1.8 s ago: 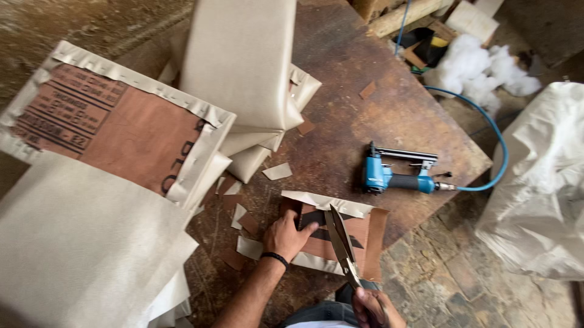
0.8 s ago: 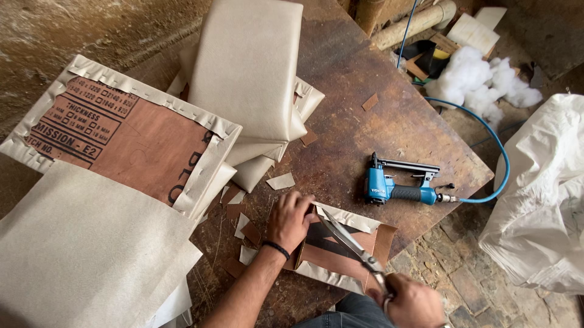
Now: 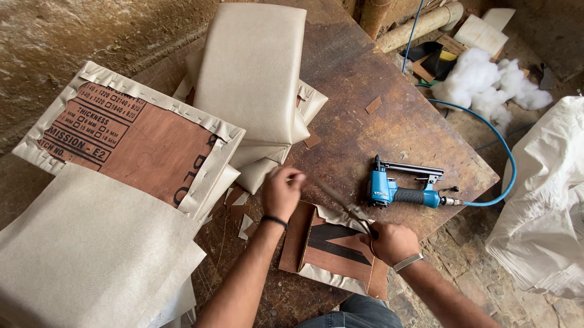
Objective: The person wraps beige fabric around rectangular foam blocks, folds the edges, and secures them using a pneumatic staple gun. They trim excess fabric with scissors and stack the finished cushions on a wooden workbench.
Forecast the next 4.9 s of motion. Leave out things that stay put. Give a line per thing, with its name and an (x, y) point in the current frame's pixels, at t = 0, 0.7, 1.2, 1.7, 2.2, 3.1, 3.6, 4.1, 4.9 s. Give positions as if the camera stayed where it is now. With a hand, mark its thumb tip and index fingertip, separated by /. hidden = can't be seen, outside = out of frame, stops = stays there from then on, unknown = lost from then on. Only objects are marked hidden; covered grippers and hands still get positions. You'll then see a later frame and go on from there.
large metal scissors: (351, 210) (339, 150) stops
blue pneumatic staple gun: (403, 187) (403, 187) (403, 187) (403, 187) (403, 187) (403, 187) (403, 187) (404, 184) (341, 271)
small beige fabric-wrapped cushion panel: (336, 251) (325, 243) (325, 239) (322, 233) (320, 281) (324, 280) (326, 271) (308, 281) (308, 279)
left hand: (302, 174)/(300, 175) (299, 244)/(295, 243) (309, 247)/(313, 240) (318, 225)/(312, 198) (315, 241)/(325, 242) (325, 235)/(328, 243) (327, 248)/(314, 235) (313, 254)/(308, 243) (301, 254)/(299, 238)
right hand: (355, 234)/(369, 231) (331, 222)/(337, 220) (328, 243)/(321, 244) (331, 233)/(320, 229) (335, 264)/(341, 256) (334, 246)/(337, 249) (328, 237)/(320, 244) (385, 209)/(401, 167) (348, 290)/(348, 274)

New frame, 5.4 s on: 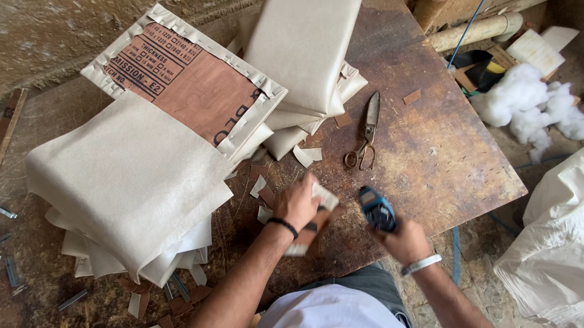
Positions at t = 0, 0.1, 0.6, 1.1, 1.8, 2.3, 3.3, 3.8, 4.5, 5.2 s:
blue pneumatic staple gun: (379, 210) (390, 195) (407, 201) stops
small beige fabric-wrapped cushion panel: (312, 219) (312, 198) (327, 200) (324, 189) (319, 183) (315, 185) (332, 184) (328, 185) (322, 181) (325, 186)
left hand: (316, 200)/(313, 182) (319, 184)/(313, 164) (310, 239)/(312, 203) (311, 214)/(304, 191) (297, 211)/(296, 203) (301, 216)/(300, 186) (309, 211)/(311, 201) (308, 213)/(305, 208) (318, 202)/(307, 173) (312, 214)/(300, 180)
right hand: (374, 232)/(383, 218) (385, 212)/(401, 190) (318, 227)/(303, 206) (313, 203)/(307, 199) (301, 208)/(303, 209) (308, 228)/(308, 226) (326, 203)/(317, 203) (313, 209)/(306, 204) (308, 213)/(304, 209) (326, 220)/(324, 209)

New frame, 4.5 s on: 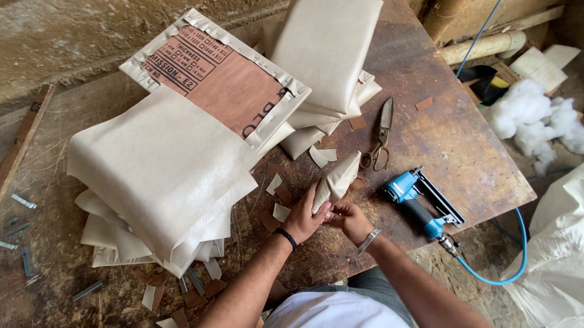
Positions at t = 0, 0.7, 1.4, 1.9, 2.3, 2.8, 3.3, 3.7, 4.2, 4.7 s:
blue pneumatic staple gun: (420, 202) (420, 202) (420, 202) (420, 202) (420, 202) (420, 202) (418, 198) (363, 230) (348, 226) (377, 212)
small beige fabric-wrapped cushion panel: (336, 181) (340, 185) (346, 184) (348, 183) (334, 183) (335, 180) (333, 180) (332, 179) (329, 177) (325, 191)
left hand: (331, 202)/(321, 174) (326, 213)/(315, 180) (321, 208)/(325, 195) (322, 209)/(321, 207) (322, 211)/(314, 180) (328, 204)/(317, 177) (325, 205)/(313, 175) (321, 207)/(311, 175) (314, 210)/(310, 174) (317, 219)/(303, 190)
right hand: (321, 212)/(317, 209) (340, 219)/(337, 209) (329, 213)/(329, 208) (328, 207)/(323, 200) (319, 211)/(318, 203) (340, 219)/(340, 203) (403, 222)/(422, 184) (358, 246)/(361, 224) (344, 242)/(345, 224) (375, 227)/(382, 204)

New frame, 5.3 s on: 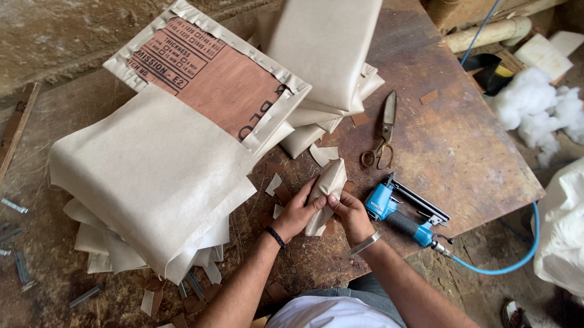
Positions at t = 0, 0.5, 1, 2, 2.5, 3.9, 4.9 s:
blue pneumatic staple gun: (403, 211) (403, 211) (403, 211) (403, 211) (403, 211) (393, 210) (352, 183)
small beige fabric-wrapped cushion panel: (326, 194) (306, 201) (305, 176) (310, 176) (309, 180) (317, 179) (317, 180)
left hand: (322, 197)/(318, 175) (302, 212)/(290, 187) (304, 183)/(289, 169) (312, 186)/(292, 159) (311, 178)/(289, 157) (318, 170)/(311, 145) (309, 179)/(309, 153)
right hand: (332, 196)/(324, 194) (309, 203)/(301, 204) (308, 169)/(302, 178) (313, 169)/(306, 173) (311, 169)/(306, 172) (396, 236)/(401, 199) (354, 204)/(350, 190)

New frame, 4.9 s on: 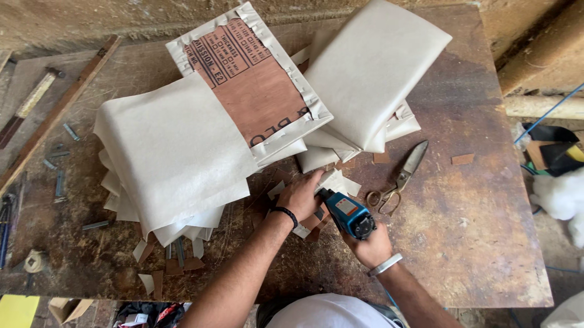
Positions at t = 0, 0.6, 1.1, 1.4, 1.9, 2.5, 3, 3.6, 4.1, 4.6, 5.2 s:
blue pneumatic staple gun: (348, 215) (362, 249) (378, 263) (378, 263) (378, 263) (378, 263) (373, 256) (336, 269) (337, 280) (325, 283) (312, 287)
small beige fabric-wrapped cushion panel: (321, 199) (322, 203) (324, 202) (326, 201) (331, 199) (330, 200) (326, 217) (324, 263) (332, 268) (342, 267) (344, 269)
left hand: (314, 195)/(323, 171) (314, 195)/(321, 182) (318, 193)/(324, 182) (318, 193)/(326, 180) (323, 205)/(325, 176) (321, 205)/(324, 176) (310, 218)/(322, 181) (312, 258)/(338, 225) (321, 262)/(345, 231) (326, 272)/(341, 237) (315, 277)/(326, 241)
right hand: (345, 235)/(347, 220) (361, 264)/(373, 240) (310, 217)/(325, 205) (318, 211)/(324, 204) (325, 209)/(324, 205) (319, 210)/(333, 207) (358, 271)/(383, 246) (343, 295)/(355, 301) (347, 302)/(357, 307) (340, 307)/(358, 307) (333, 309)/(350, 302)

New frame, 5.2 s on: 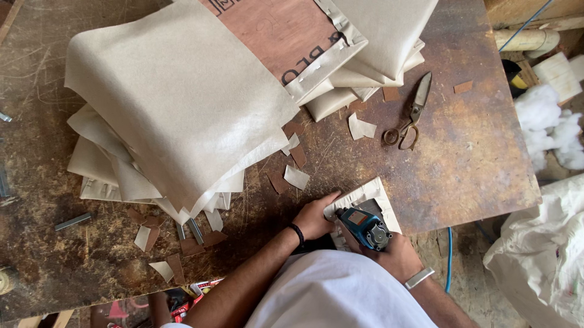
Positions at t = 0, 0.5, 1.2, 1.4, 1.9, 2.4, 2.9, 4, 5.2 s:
blue pneumatic staple gun: (364, 228) (425, 187) (476, 170) (476, 170) (476, 170) (476, 170) (476, 170) (459, 179) (423, 161)
small beige fabric-wrapped cushion panel: (362, 213) (335, 191) (343, 177) (353, 172) (344, 170) (330, 161) (340, 161) (337, 162) (336, 150)
left hand: (336, 227)/(338, 191) (309, 202)/(306, 184) (303, 194)/(311, 182) (297, 187)/(311, 170) (339, 164)/(338, 139) (320, 144)/(324, 129) (341, 158)/(328, 136) (336, 166)/(322, 131) (327, 168)/(324, 131)
right hand: (363, 250)/(375, 241) (409, 201)/(427, 189) (373, 172)/(364, 150) (377, 161)/(354, 142) (343, 163)/(338, 172) (329, 155)/(320, 161) (351, 157)/(339, 156) (390, 187)/(405, 174) (361, 197)/(361, 183)

